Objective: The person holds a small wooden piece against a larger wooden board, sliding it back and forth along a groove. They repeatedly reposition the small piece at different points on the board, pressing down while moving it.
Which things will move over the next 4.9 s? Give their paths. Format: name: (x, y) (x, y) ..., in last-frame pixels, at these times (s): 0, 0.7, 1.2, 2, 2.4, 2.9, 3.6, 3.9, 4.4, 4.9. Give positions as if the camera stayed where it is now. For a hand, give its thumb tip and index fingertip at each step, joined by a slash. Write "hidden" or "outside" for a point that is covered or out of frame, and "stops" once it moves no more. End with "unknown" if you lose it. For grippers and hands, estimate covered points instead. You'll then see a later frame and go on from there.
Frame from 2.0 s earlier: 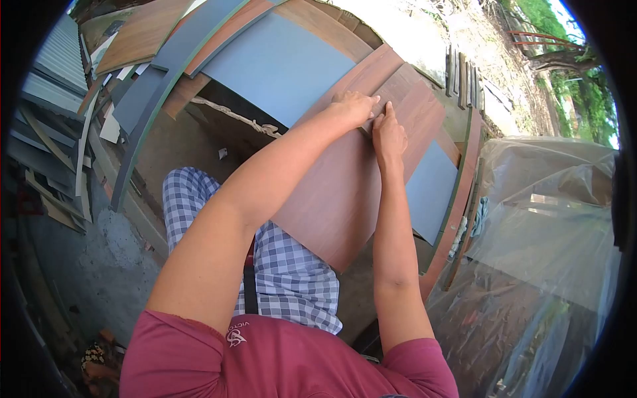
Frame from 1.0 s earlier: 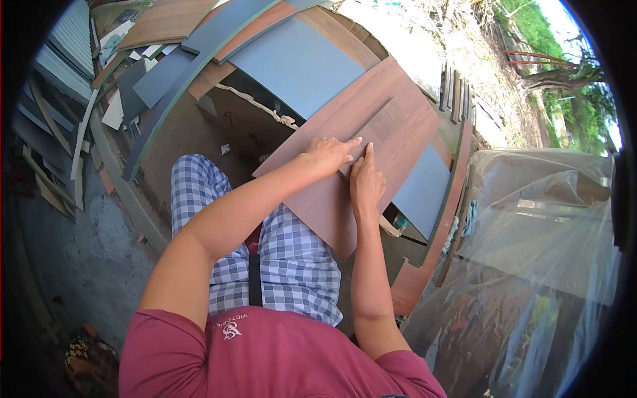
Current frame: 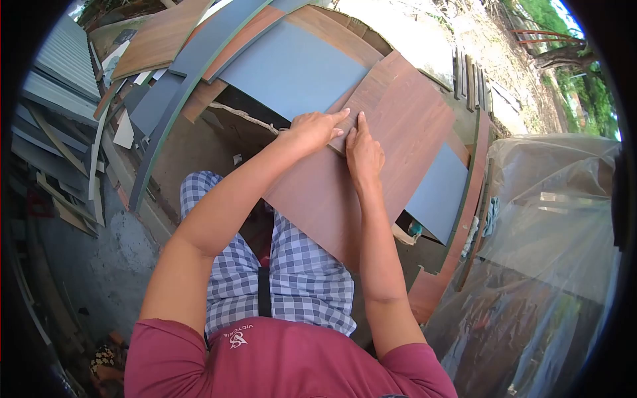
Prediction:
small narrow wood-grain strip: (364, 101) (404, 84) (366, 168) (399, 113) (421, 96) (415, 122) (362, 195) (382, 166) (422, 123) (430, 118)
large reddish-brown wooden board: (362, 154) (369, 153) (358, 162) (375, 154) (377, 151) (373, 152) (375, 167) (379, 164) (379, 156) (374, 156)
left hand: (341, 129)/(346, 109) (386, 104)/(389, 89) (332, 196)/(344, 173) (373, 135)/(380, 113) (402, 115)/(405, 97) (386, 142)/(395, 121) (328, 232)/(339, 203) (352, 198)/(360, 172) (399, 142)/(405, 122) (411, 138)/(415, 119)
right hand: (354, 131)/(363, 117) (397, 104)/(404, 96) (345, 198)/(362, 182) (382, 135)/(394, 125) (409, 113)/(416, 106) (398, 146)/(408, 134) (340, 227)/(357, 208) (362, 194)/(375, 178) (409, 144)/(417, 133) (420, 141)/(427, 129)

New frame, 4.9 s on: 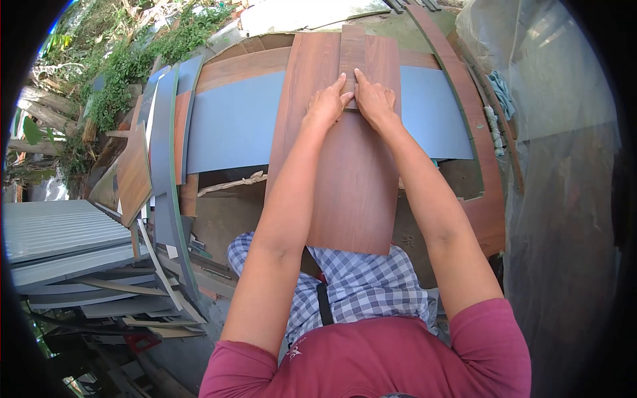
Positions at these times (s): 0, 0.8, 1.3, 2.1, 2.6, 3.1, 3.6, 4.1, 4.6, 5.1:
small narrow wood-grain strip: (351, 62) (384, 173) (378, 193) (411, 88) (389, 76) (327, 54) (361, 130) (375, 161) (345, 69) (341, 59)
large reddish-brown wooden board: (335, 135) (334, 166) (339, 169) (350, 147) (344, 141) (323, 132) (315, 140) (311, 147) (318, 134) (317, 133)
left hand: (350, 94)/(341, 75) (365, 220)/(364, 189) (357, 241)/(358, 209) (399, 124)/(396, 101) (387, 109)/(380, 86) (345, 85)/(328, 71) (365, 181)/(354, 152) (386, 215)/(377, 182) (357, 100)/(346, 80) (354, 90)/(343, 71)
right hand: (362, 89)/(360, 72) (378, 212)/(388, 187) (367, 233)/(381, 207) (408, 116)/(414, 101) (395, 101)/(397, 87) (344, 74)/(340, 61) (372, 168)/(369, 145) (394, 201)/(390, 178) (362, 91)/(357, 77) (358, 82)/(353, 70)

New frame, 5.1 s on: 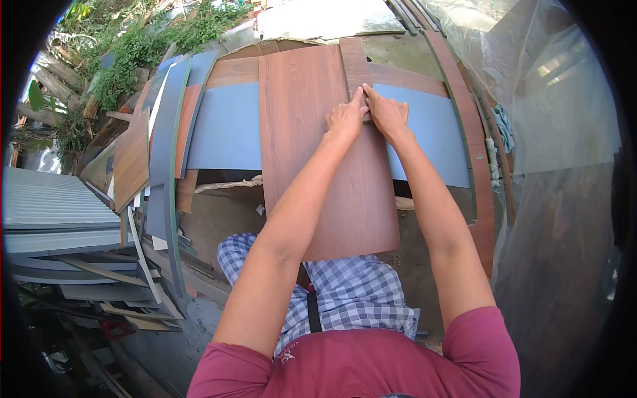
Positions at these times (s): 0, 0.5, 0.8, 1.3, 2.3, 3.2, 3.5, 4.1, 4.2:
small narrow wood-grain strip: (357, 76) (370, 183) (351, 188) (344, 87) (349, 166) (321, 88) (320, 71) (331, 132) (331, 147)
large reddish-brown wooden board: (323, 145) (318, 159) (315, 159) (323, 148) (313, 154) (319, 144) (320, 143) (312, 157) (307, 164)
left hand: (365, 108)/(357, 88) (372, 237)/(365, 206) (357, 243)/(349, 210) (349, 121)/(343, 101) (356, 215)/(347, 187) (328, 121)/(320, 103) (327, 98)/(320, 84) (337, 172)/(329, 149) (338, 190)/(331, 167)
right hand: (370, 101)/(366, 88) (380, 225)/(379, 204) (366, 231)/(363, 209) (357, 114)/(355, 100) (365, 205)/(363, 184) (335, 114)/(332, 99) (333, 92)/(331, 80) (347, 162)/(343, 143) (349, 181)/(346, 159)

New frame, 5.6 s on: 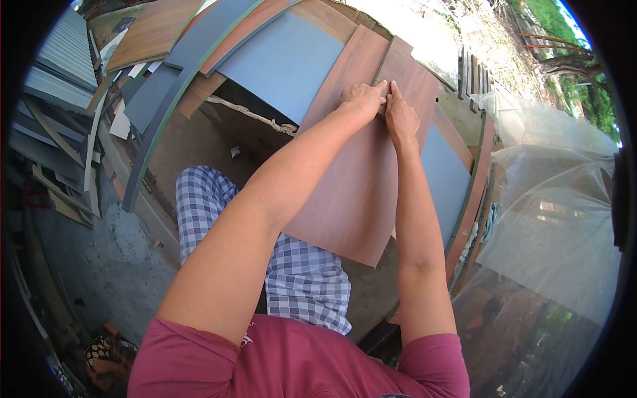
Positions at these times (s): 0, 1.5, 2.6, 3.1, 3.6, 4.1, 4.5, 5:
small narrow wood-grain strip: (391, 73) (350, 112) (368, 106) (312, 174) (317, 121) (353, 65) (366, 69) (362, 168)
large reddish-brown wooden board: (358, 138) (353, 142) (353, 146) (343, 156) (348, 147) (354, 142) (357, 143) (354, 153)
left hand: (384, 99)/(385, 82) (332, 149)/(338, 123) (354, 141)/(356, 117) (289, 223)/(294, 193) (298, 164)/(304, 136) (342, 93)/(344, 76) (352, 96)/(356, 79) (341, 206)/(349, 180)
right hand: (391, 97)/(395, 85) (345, 146)/(353, 128) (366, 137)/(372, 121) (304, 216)/(315, 192) (314, 158)/(323, 136) (352, 91)/(358, 76) (363, 94)/(370, 81) (460, 299)/(479, 236)

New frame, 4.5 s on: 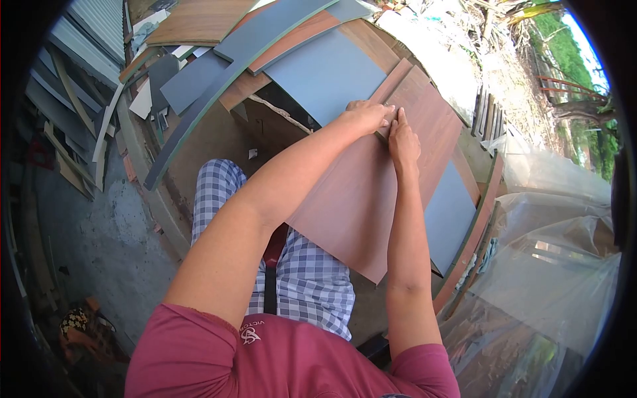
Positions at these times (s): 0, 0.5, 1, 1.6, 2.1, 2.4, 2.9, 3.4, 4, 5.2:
small narrow wood-grain strip: (403, 99) (389, 188) (391, 191) (392, 191) (391, 191) (387, 192) stops
left hand: (387, 122)/(392, 106) (364, 220)/(375, 198) stops
right hand: (396, 122)/(404, 110) (478, 295)/(493, 249) unknown

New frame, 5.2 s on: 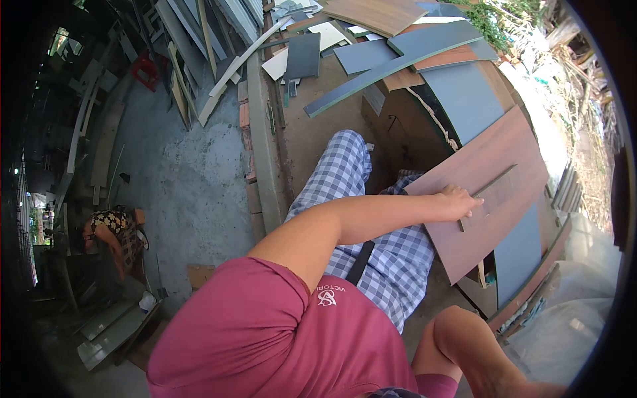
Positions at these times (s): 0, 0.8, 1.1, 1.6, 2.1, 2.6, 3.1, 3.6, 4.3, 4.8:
small narrow wood-grain strip: (491, 198) (492, 198) (493, 199) (495, 198) (485, 237) (511, 221) (537, 190) (526, 198) (485, 215) (514, 191)

